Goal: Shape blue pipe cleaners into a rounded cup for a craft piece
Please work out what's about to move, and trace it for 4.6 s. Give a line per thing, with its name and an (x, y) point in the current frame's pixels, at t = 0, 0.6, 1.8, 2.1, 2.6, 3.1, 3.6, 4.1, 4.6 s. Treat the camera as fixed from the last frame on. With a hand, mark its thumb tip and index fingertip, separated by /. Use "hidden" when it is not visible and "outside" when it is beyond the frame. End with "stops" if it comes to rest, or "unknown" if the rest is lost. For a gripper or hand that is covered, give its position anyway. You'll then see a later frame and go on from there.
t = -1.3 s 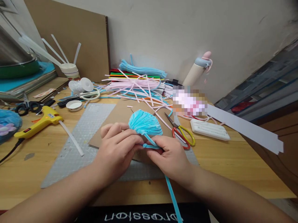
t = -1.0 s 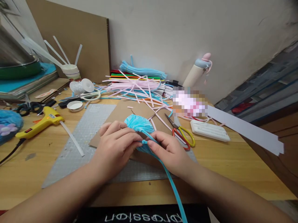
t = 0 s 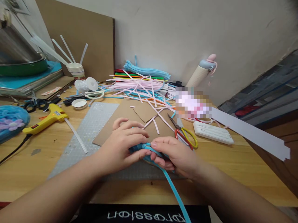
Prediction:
blue pipe cleaner cup with long stem: (142, 149) (140, 150) (139, 151) (141, 153) (140, 154) (146, 167) (155, 203) outside (152, 146)
left hand: (148, 150)/(149, 147) (146, 148)/(146, 148) (143, 146)/(143, 143) (146, 148)/(145, 145) (142, 148)/(145, 136) (150, 149)/(158, 149) (171, 172)/(169, 182) (170, 201)/(164, 212) (159, 129)/(160, 132)
right hand: (149, 142)/(152, 157) (149, 144)/(153, 159) (167, 131)/(170, 149) (161, 125)/(170, 141) (159, 126)/(167, 142) (179, 128)/(183, 152) (193, 134)/(214, 167) (207, 160)/(236, 207) (193, 86)/(199, 126)

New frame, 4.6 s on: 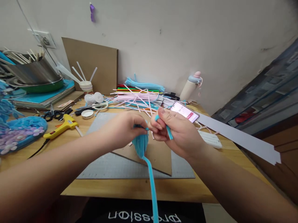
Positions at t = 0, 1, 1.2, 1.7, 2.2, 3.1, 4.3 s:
blue pipe cleaner cup with long stem: (141, 141) (134, 135) (140, 143) (142, 138) (137, 149) (123, 179) (136, 168)
left hand: (148, 131)/(149, 133) (133, 119)/(139, 129) (139, 125)/(140, 131) (137, 124)/(134, 127) (134, 130)/(138, 133) (140, 165)/(140, 159) (139, 161)/(140, 164)
right hand: (158, 104)/(166, 126) (144, 134)/(148, 130) (144, 139)/(143, 131) (149, 137)/(144, 125) (137, 137)/(129, 124) (147, 153)/(142, 152) (151, 162)/(158, 168)

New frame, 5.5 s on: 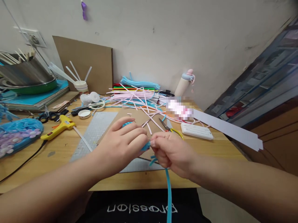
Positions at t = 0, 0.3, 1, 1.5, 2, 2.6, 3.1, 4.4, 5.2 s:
blue pipe cleaner cup with long stem: (139, 139) (140, 118) (131, 147) (136, 139) (132, 139) (141, 137) (143, 141) (137, 145) (141, 129)
left hand: (147, 143)/(145, 143) (145, 148)/(128, 118) (138, 152)/(141, 156) (118, 122)/(122, 106) (135, 129)/(138, 133) (128, 111)/(139, 124) (133, 133)/(128, 137) (127, 135)/(138, 142) (133, 168)/(138, 140)
right hand: (151, 143)/(157, 149) (153, 131)/(157, 139) (152, 155)/(157, 158) (154, 129)/(157, 138) (153, 144)/(159, 151) (158, 130)/(158, 139) (163, 146)/(159, 151) (159, 158)/(158, 165) (158, 136)/(161, 145)

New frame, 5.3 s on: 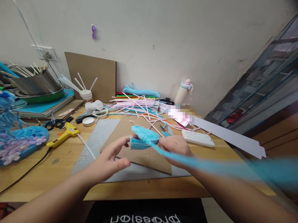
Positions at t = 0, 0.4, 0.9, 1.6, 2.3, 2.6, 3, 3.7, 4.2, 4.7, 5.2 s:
blue pipe cleaner cup with long stem: (143, 138) (135, 143) (133, 138) (133, 139) (132, 146) (135, 141) (136, 140) (130, 147) (130, 165) (133, 152) (126, 138)
left hand: (130, 162)/(140, 140) (141, 145)/(143, 142) (134, 153)/(136, 151) (135, 151)/(136, 153) (131, 134)/(139, 142) (133, 151)/(143, 147) (134, 158)/(139, 154) (127, 137)/(133, 135) (131, 145)/(136, 145) (131, 141)/(137, 140) (135, 144)/(130, 137)
right hand: (160, 146)/(162, 153) (153, 147)/(155, 153) (153, 135)/(157, 142) (150, 146)/(155, 154) (149, 155)/(149, 160) (147, 142)/(150, 149) (152, 135)/(151, 141) (149, 147)/(147, 144) (152, 152)/(146, 150) (151, 145)/(150, 145) (146, 136)/(149, 144)

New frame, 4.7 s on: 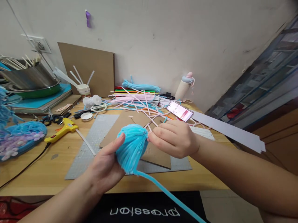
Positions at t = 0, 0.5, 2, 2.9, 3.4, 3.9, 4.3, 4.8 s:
blue pipe cleaner cup with long stem: (132, 147) (124, 133) (132, 147) (128, 133) (128, 141) (127, 133) (125, 135) (126, 137)
left hand: (130, 136)/(136, 135) (134, 139)/(128, 132) (133, 137)/(138, 136) (137, 140)/(134, 135) (131, 133)/(133, 129) (137, 137)/(131, 132) (127, 132)/(127, 126) (123, 130)/(130, 127)
right hand: (150, 139)/(149, 139) (145, 131)/(148, 139) (152, 137)/(146, 135) (145, 133)/(151, 138) (149, 135)/(144, 132) (144, 132)/(148, 138) (171, 136)/(172, 137) (174, 136)/(178, 136)

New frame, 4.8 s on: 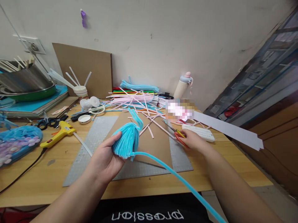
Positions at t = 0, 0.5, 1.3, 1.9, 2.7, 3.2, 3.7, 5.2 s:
blue pipe cleaner cup with long stem: (127, 140) (132, 137) (134, 140) (133, 139) (129, 138) (133, 141) (134, 140) (149, 136)
scissors with red and yellow handles: (179, 136) (162, 144) (153, 144) (153, 143) (153, 143) (149, 143) hidden (164, 137)
left hand: (123, 133)/(130, 129) (126, 131)/(132, 126) (132, 135)/(136, 130) (131, 135)/(135, 129) (125, 134)/(130, 127) (131, 137)/(134, 130) (132, 136)/(134, 129) (141, 136)/(140, 129)
right hand: (175, 137)/(179, 136) (155, 145)/(163, 141) (149, 144)/(153, 146) unknown

